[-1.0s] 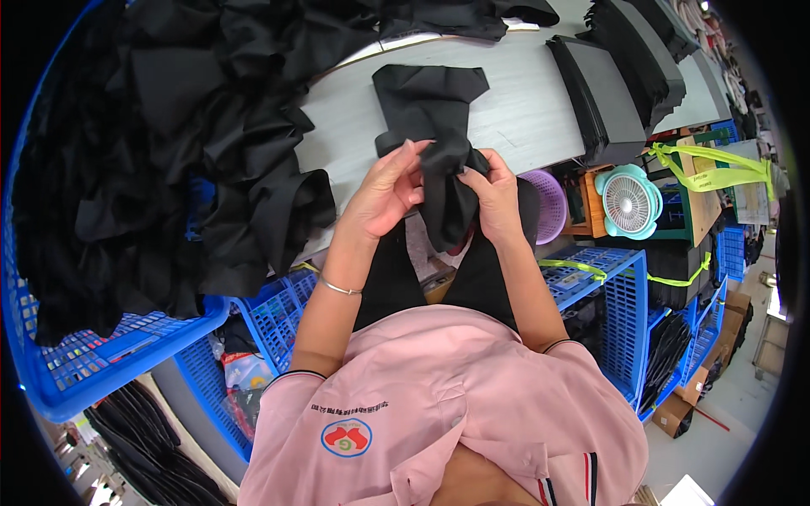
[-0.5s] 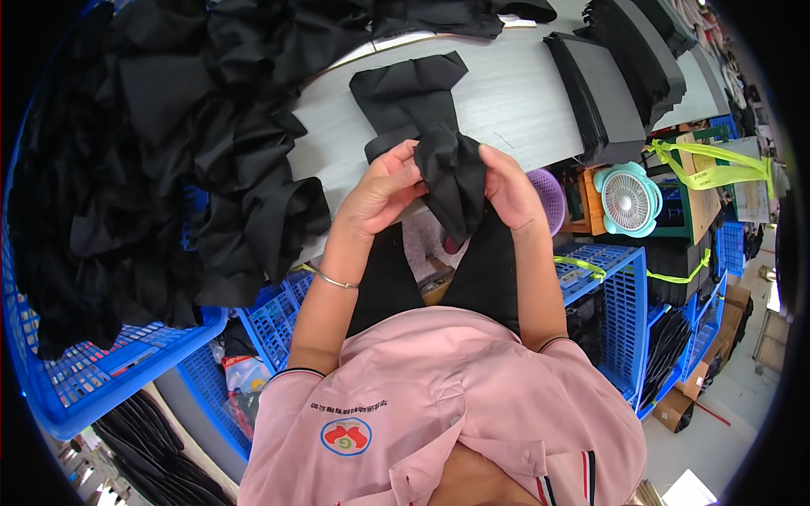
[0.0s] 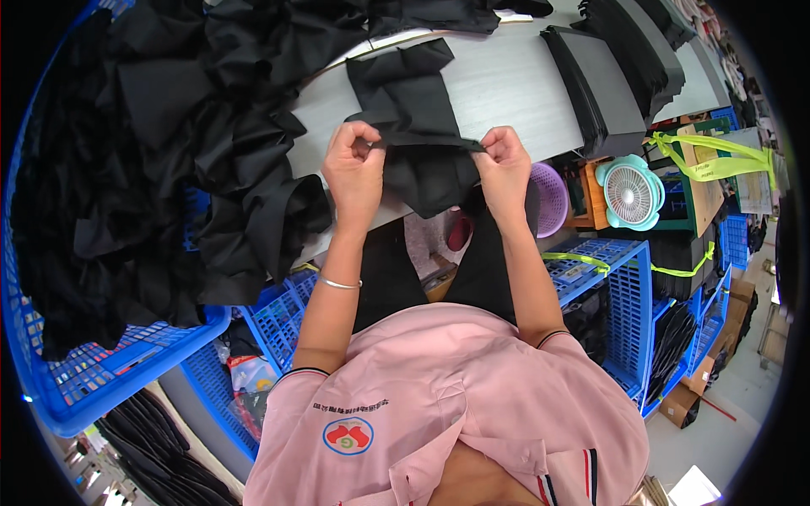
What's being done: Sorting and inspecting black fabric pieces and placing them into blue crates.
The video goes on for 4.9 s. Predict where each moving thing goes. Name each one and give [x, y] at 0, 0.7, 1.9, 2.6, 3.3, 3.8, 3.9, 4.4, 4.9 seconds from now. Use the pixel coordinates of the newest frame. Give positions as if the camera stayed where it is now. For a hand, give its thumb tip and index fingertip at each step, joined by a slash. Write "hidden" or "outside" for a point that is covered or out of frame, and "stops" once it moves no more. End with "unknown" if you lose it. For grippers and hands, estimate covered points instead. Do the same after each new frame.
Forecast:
black fabric sleeve with strap loop: [415, 126] [420, 118] [423, 125] [423, 125] [447, 126] [495, 149] [500, 154] [494, 174] [477, 172]
grey and black stiffener panel: [602, 83] [602, 83] [516, 222] [499, 244] [478, 230] hidden hidden hidden hidden
left hand: [393, 147]/[386, 138] [390, 160]/[363, 122] [498, 227]/[530, 242] [513, 261]/[513, 241] [454, 203]/[469, 197] [476, 270]/[476, 216] [484, 253]/[480, 196] [473, 252]/[498, 204] [468, 255]/[480, 209]
right hand: [459, 151]/[470, 140] [521, 124]/[550, 94] [518, 281]/[520, 272] [510, 285]/[514, 253] [478, 231]/[481, 206] [514, 168]/[503, 153] [522, 171]/[505, 154] [514, 201]/[490, 180] [501, 176]/[481, 171]

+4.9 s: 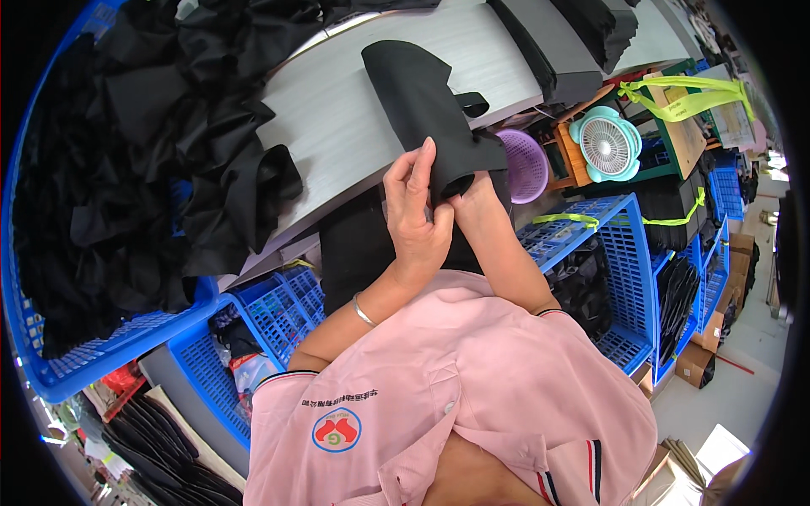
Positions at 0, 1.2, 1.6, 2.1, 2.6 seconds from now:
black fabric sleeve with strap loop: [429, 119] [428, 91] [415, 91] [386, 96] [372, 106]
left hand: [434, 200]/[431, 144] [409, 186]/[416, 187] [408, 180]/[414, 183] [381, 182]/[373, 160] [445, 169]/[446, 167]
right hand: [457, 123]/[437, 122] [401, 165]/[400, 150] [396, 163]/[395, 144] [381, 166]/[376, 147] [392, 192]/[379, 166]

